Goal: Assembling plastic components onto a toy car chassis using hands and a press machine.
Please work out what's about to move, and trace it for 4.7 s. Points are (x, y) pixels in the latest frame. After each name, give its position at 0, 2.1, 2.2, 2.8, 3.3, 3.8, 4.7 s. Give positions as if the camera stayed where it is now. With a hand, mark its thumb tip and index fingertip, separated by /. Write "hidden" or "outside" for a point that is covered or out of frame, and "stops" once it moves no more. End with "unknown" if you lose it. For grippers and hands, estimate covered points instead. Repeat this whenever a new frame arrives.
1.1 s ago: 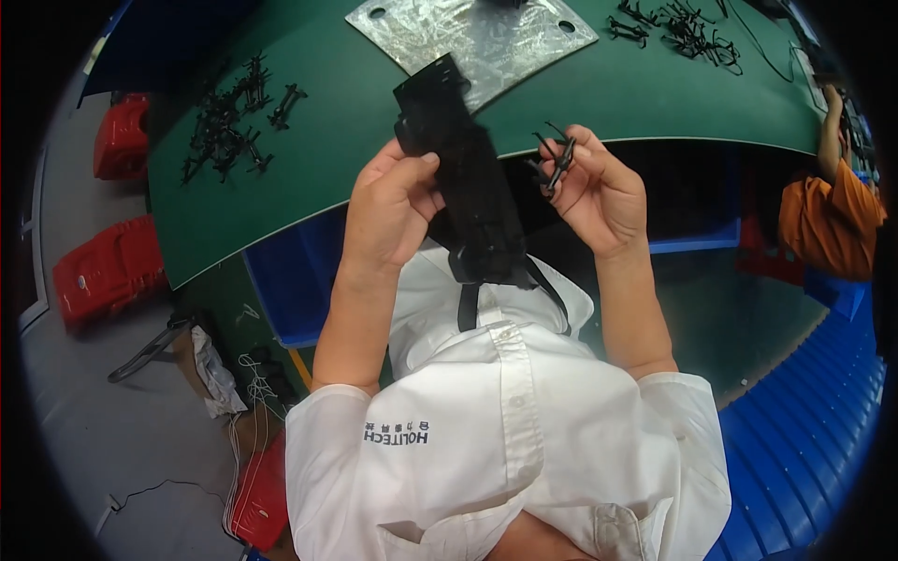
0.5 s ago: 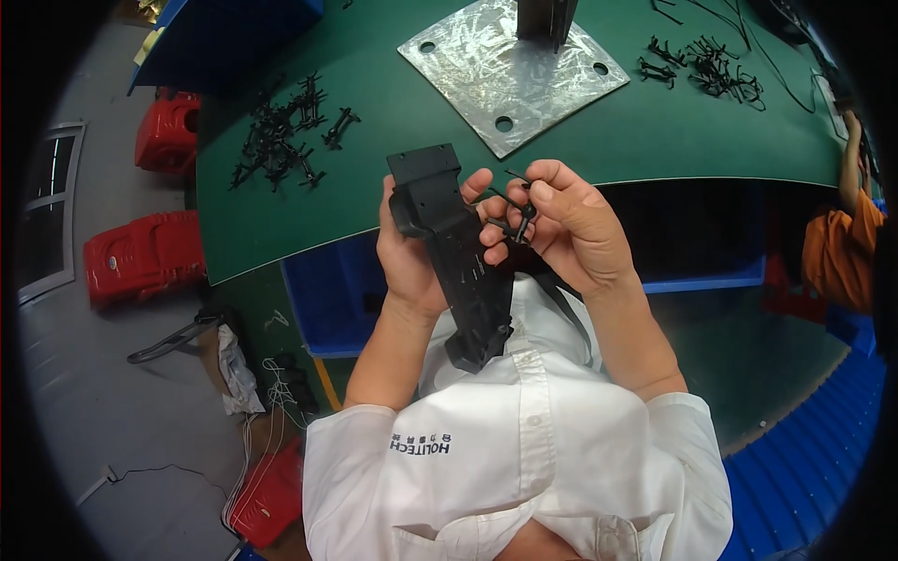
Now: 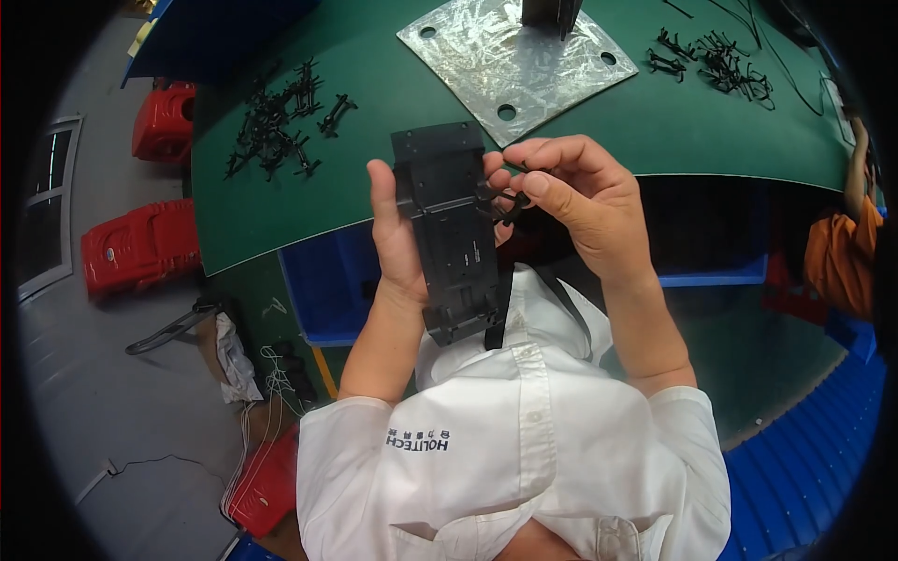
black toy car chassis: (453, 236) (492, 255) (492, 255) (493, 254) (494, 253) (493, 250) (500, 247)
left hand: (360, 167)/(482, 152) (443, 158)/(516, 165) (443, 158)/(517, 164) unknown
right hand: (536, 174)/(533, 157) (510, 207)/(498, 188) (511, 206)/(500, 188) (517, 212)/(506, 195) (517, 213)/(510, 202) (513, 209)/(505, 198) (547, 181)/(535, 175)

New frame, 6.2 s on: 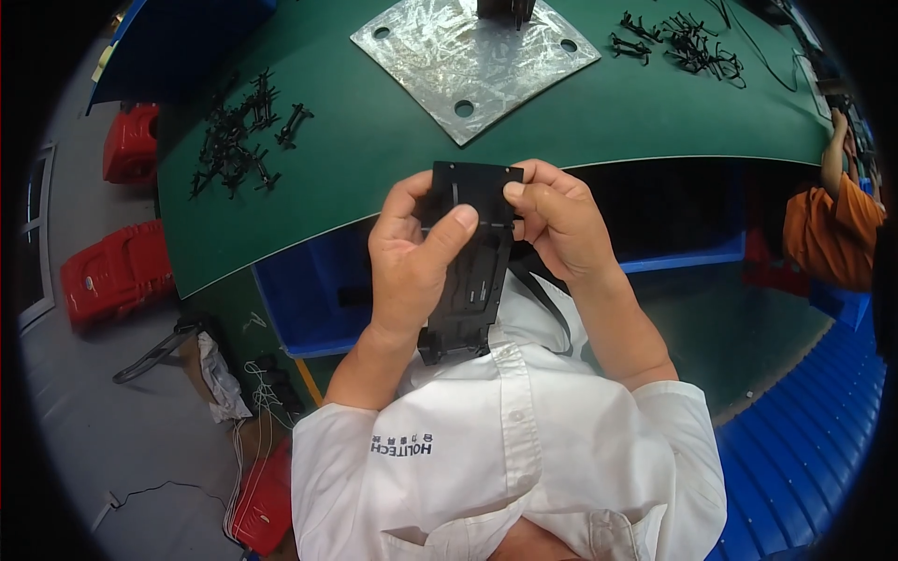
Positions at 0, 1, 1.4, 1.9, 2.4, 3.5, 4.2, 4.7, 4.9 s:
black toy car chassis: (467, 261) (476, 265) (474, 270) (479, 270) (479, 271) (511, 285) (494, 265) (500, 280) (500, 280)
black plastic axle piece: (478, 224) (485, 203) (480, 199) (485, 202) (487, 204) (507, 218) (495, 215) (497, 232) (498, 232)
left hand: (470, 212)/(454, 176) (459, 193)/(458, 170) (452, 188)/(455, 170) (461, 192)/(464, 172) (467, 192)/(467, 173) (471, 183)/(487, 158) (482, 197)/(470, 187) (452, 194)/(478, 213) (451, 190)/(480, 211)
right hand: (517, 186)/(508, 182) (518, 175)/(507, 177) (512, 208)/(493, 184) (510, 213)/(497, 189) (512, 213)/(498, 191) (524, 210)/(491, 195) (538, 217)/(512, 186) (535, 234)/(512, 205) (532, 238)/(513, 208)

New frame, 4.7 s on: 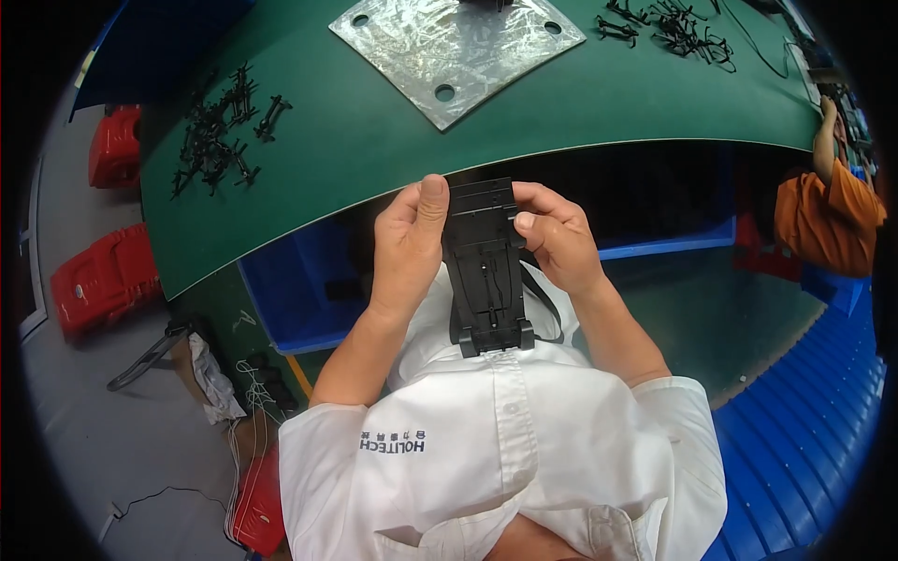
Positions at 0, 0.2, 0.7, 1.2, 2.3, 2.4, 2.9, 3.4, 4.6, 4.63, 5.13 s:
black toy car chassis: (485, 266) (486, 267) (487, 268) (488, 270) (490, 269) (489, 269) (489, 271) (480, 297) (471, 302) (472, 302) (499, 256)
black plastic axle piece: (481, 217) (482, 217) (486, 217) (486, 219) (487, 215) (485, 216) hidden hidden hidden hidden (499, 195)
left hand: (433, 179)/(461, 198) (433, 175)/(463, 196) (443, 173)/(463, 199) (444, 175)/(466, 197) (439, 191)/(466, 199) (439, 191)/(465, 199) (442, 186)/(469, 195) (424, 200)/(443, 212) (416, 206)/(426, 222) (416, 205)/(427, 221) (457, 155)/(473, 169)
right hand: (521, 218)/(496, 190) (518, 222)/(497, 192) (524, 220)/(499, 192) (523, 223)/(498, 197) (528, 215)/(505, 193) (527, 216)/(504, 195) (513, 213)/(496, 200) (476, 240)/(467, 222) (464, 253)/(460, 236) (465, 255)/(462, 235) (527, 204)/(516, 182)

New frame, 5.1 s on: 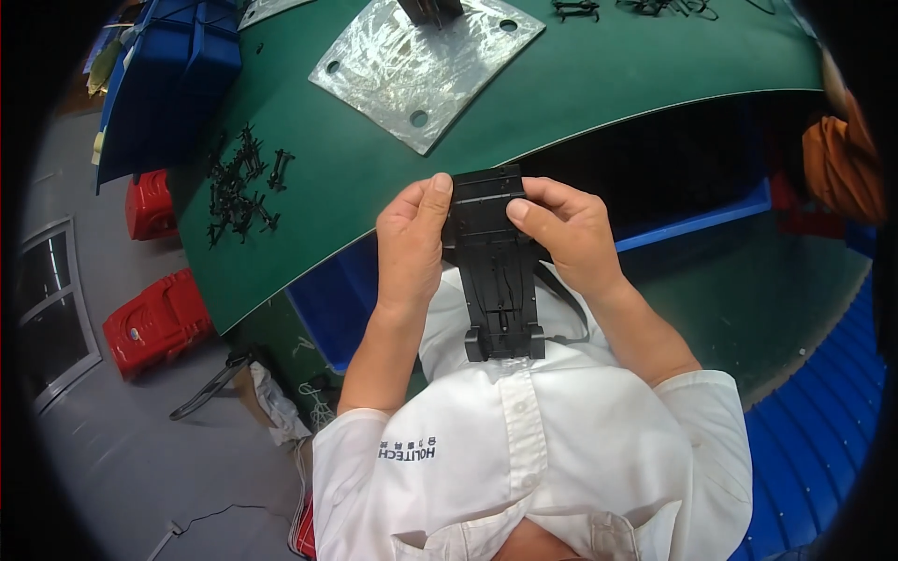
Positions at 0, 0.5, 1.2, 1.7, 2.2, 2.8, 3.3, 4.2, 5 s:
black toy car chassis: (497, 264) (511, 243) (511, 219) (504, 208) (505, 219) (500, 221) (505, 221) (503, 224) (510, 228)
left hand: (439, 175)/(462, 184) (438, 146)/(466, 154) (441, 133)/(463, 124) (436, 141)/(457, 124) (440, 145)/(458, 128) (438, 153)/(459, 132) (438, 157)/(462, 132) (439, 154)/(461, 137) (443, 167)/(461, 153)
right hand: (513, 210)/(503, 189) (533, 156)/(511, 150) (527, 119)/(507, 118) (522, 109)/(502, 112) (530, 114)/(506, 122) (530, 122)/(502, 127) (530, 125)/(506, 125) (532, 127)/(507, 126) (534, 134)/(512, 131)

